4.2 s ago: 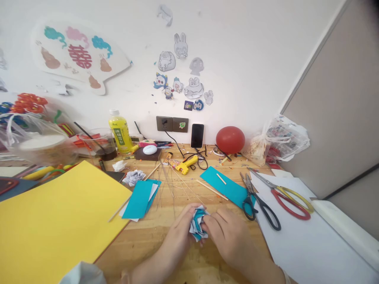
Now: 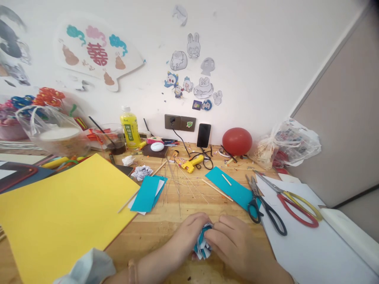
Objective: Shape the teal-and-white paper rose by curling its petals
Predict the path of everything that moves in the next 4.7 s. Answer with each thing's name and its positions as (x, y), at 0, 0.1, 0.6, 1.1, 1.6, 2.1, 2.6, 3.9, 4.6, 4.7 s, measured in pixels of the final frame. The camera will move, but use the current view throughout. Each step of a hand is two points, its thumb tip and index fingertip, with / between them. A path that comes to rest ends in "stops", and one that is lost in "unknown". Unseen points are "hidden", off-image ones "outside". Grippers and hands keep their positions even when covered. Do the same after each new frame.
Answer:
teal-and-white paper rose: (203, 243) (203, 243) (203, 245) (203, 243) (203, 242) (203, 242) (203, 243) (203, 243) (198, 231) (196, 228)
short wooden curling stick: hidden hidden hidden hidden hidden (211, 234) (214, 233) hidden (223, 218) (221, 215)
right hand: (211, 239)/(210, 246) (211, 241)/(210, 246) (210, 243)/(211, 254) (209, 238)/(209, 246) (207, 237)/(205, 240) (210, 234)/(209, 241) (212, 232)/(212, 242) (210, 242)/(210, 245) (223, 219)/(218, 222) (223, 216)/(218, 220)

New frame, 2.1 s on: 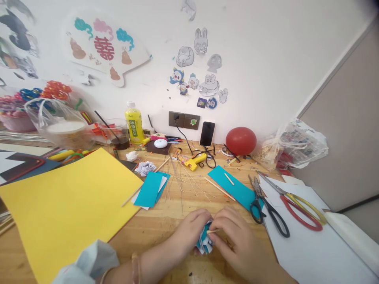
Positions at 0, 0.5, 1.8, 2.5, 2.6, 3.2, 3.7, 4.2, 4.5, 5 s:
teal-and-white paper rose: (205, 239) (205, 240) (206, 240) (201, 228) (198, 225) (194, 218) (199, 216) (200, 217) stops
short wooden curling stick: (214, 231) (217, 230) hidden (226, 216) (224, 213) (203, 231) (210, 223) (210, 222) (207, 225) (213, 223)
left hand: (210, 217)/(211, 228) (211, 218)/(211, 229) (211, 219)/(212, 230) (204, 206)/(211, 225) (202, 204)/(209, 219) (193, 198)/(200, 209) (196, 200)/(203, 209) (198, 201)/(206, 211) (199, 201)/(205, 212) (199, 200)/(203, 210)
right hand: (213, 231)/(211, 238) (214, 229)/(214, 240) (213, 240)/(212, 242) (227, 217)/(221, 220) (227, 214)/(221, 217) (209, 235)/(201, 236) (211, 224)/(205, 223) (212, 225)/(205, 225) (211, 229)/(203, 230) (210, 222)/(207, 230)

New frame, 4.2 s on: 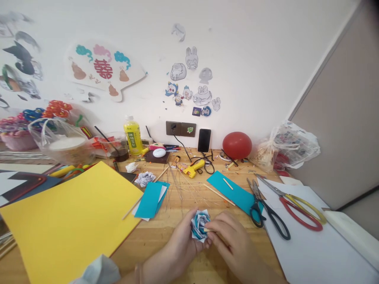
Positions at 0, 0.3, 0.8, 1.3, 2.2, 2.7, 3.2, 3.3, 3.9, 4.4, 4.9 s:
right hand: (211, 232)/(205, 233) (211, 236)/(204, 238) (210, 229)/(207, 238) (212, 229)/(209, 236) (217, 238)/(209, 235) (215, 238)/(204, 231) (210, 232)/(204, 235) (209, 233)/(205, 236) (211, 233)/(205, 237) (211, 238)/(202, 240) (218, 259)/(205, 249)

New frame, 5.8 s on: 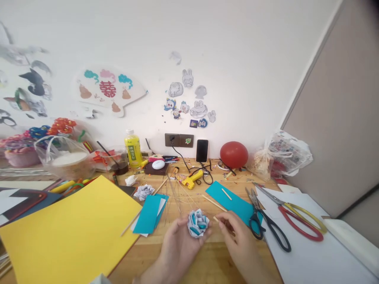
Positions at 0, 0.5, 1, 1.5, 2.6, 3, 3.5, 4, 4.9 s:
teal-and-white paper rose: (198, 223) (198, 215) (206, 224) (207, 227) (205, 234) (205, 236) (205, 237) (203, 241) (203, 240)
short wooden curling stick: (217, 220) (216, 217) (218, 213) (213, 219) (214, 222) (214, 223) (215, 224) (216, 228) (216, 228)
left hand: (193, 219)/(197, 214) (195, 213)/(201, 211) (209, 239)/(205, 210) (211, 236)/(207, 217) (201, 219)/(208, 219) (201, 221)/(209, 224) (201, 220)/(210, 224) (199, 220)/(207, 226) (198, 219)/(205, 227)
right hand: (221, 222)/(216, 221) (217, 214)/(212, 216) (223, 214)/(217, 212) (217, 215)/(212, 220) (215, 224)/(209, 217) (216, 223)/(212, 226) (215, 225)/(214, 233) (213, 226)/(213, 235) (214, 226)/(214, 236)

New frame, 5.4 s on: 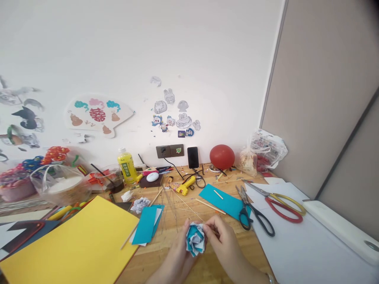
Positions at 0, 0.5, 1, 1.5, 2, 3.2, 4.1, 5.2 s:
teal-and-white paper rose: (195, 239) (194, 240) (195, 237) (193, 235) (198, 244) (199, 239) (200, 254) (197, 242)
short wooden curling stick: (207, 226) (204, 230) (205, 222) (208, 220) (209, 229) (206, 225) (204, 234) (204, 230)
left hand: (190, 220)/(199, 227) (189, 220)/(197, 233) (189, 218)/(195, 227) (188, 219)/(193, 224) (197, 223)/(202, 232) (196, 222)/(201, 227) unknown
right hand: (204, 224)/(206, 234) (201, 228)/(204, 236) (207, 221)/(205, 226) (209, 217)/(208, 224) (203, 230)/(204, 233) (207, 225)/(207, 235) (199, 237)/(207, 240) (202, 230)/(202, 236)

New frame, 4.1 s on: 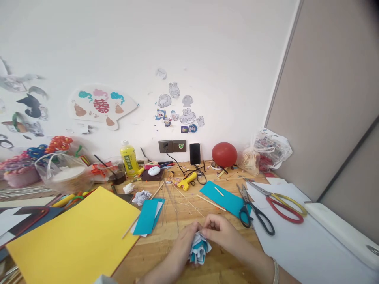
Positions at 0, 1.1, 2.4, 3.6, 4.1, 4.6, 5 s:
teal-and-white paper rose: (200, 248) (197, 236) (197, 233) (197, 243) stops
short wooden curling stick: (204, 229) (204, 225) (209, 216) (203, 231) stops
right hand: (199, 231)/(207, 235) (203, 225)/(202, 231) (211, 219)/(206, 216) (202, 232)/(200, 235) (201, 231)/(202, 237) stops

